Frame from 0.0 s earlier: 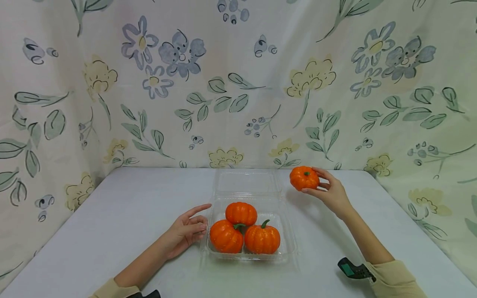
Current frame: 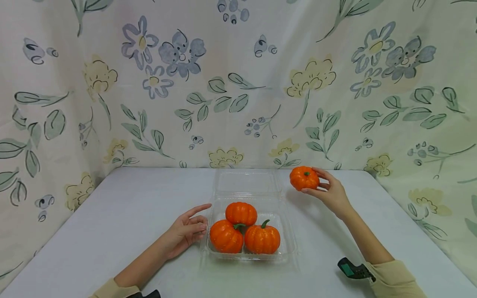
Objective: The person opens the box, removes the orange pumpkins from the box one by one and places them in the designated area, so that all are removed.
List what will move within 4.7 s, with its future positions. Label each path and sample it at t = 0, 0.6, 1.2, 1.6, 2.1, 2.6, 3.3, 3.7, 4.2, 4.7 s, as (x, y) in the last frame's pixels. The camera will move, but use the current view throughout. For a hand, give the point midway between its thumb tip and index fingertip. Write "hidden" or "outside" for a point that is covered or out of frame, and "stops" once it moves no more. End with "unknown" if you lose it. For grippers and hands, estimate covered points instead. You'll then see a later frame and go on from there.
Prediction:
small orange pumpkin: (304, 179) (306, 182) (305, 187) stops
right hand: (308, 179) (309, 181) (308, 186) (307, 188) (307, 189) (308, 189) (312, 185) (315, 180) (311, 178) (298, 181)

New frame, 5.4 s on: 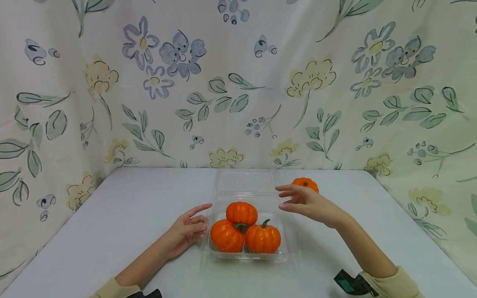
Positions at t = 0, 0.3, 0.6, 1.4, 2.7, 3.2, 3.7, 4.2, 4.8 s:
orange pumpkin with green stem: (263, 239) (263, 239) (263, 239) (263, 239) (263, 237) (265, 233) (267, 228) (269, 223) (274, 218)
right hand: (279, 200) (272, 208) (266, 216) (259, 232) (257, 233) (260, 229) (262, 225) (266, 220) (272, 215)

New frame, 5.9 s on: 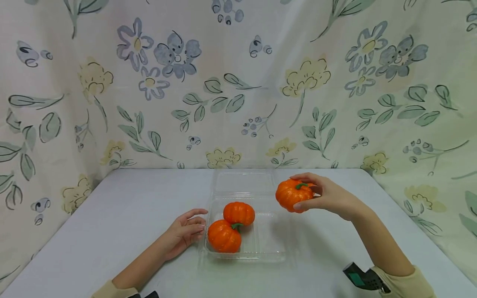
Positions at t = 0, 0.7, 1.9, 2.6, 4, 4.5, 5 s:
orange pumpkin with green stem: (294, 195) (305, 188) (319, 181) (326, 181) (335, 185) (336, 187) (335, 191)
right hand: (293, 194) (304, 185) (318, 178) (326, 178) (335, 182) (336, 185) (336, 188)

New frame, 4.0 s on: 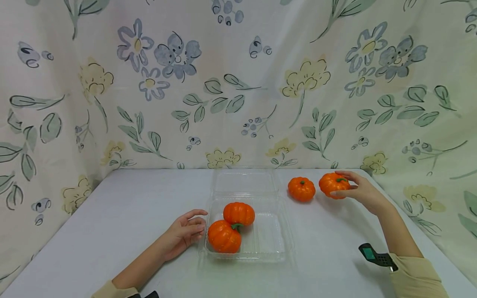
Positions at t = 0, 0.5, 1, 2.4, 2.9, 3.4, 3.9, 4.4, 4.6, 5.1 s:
right hand: (335, 183) (336, 185) (336, 188) (337, 190) (339, 186) (339, 178) (332, 170) (317, 169) (310, 171) (292, 177)

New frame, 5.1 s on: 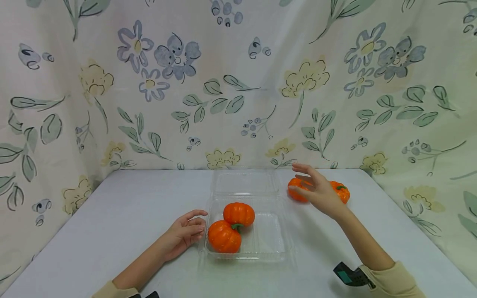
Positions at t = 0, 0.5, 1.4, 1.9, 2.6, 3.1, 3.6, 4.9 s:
orange pumpkin with green stem: (239, 215) (239, 215) (239, 215) (239, 215) (239, 215) (241, 213) (245, 212) (249, 215)
right hand: (292, 178) (273, 189) (250, 209) (242, 217) (239, 224) (240, 222) (246, 216) (250, 209)

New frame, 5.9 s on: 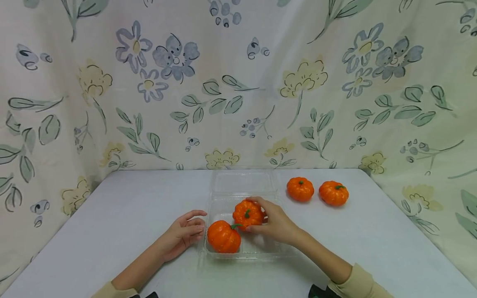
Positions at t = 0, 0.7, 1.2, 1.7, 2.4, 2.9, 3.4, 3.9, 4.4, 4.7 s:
orange pumpkin with green stem: (248, 215) (254, 211) (259, 208) (265, 203) (274, 201) (282, 198) (288, 196) (290, 195) (293, 195) (297, 196)
right hand: (246, 216) (252, 211) (259, 207) (266, 201) (276, 198) (284, 195) (291, 193) (293, 193) (296, 193) (301, 194)

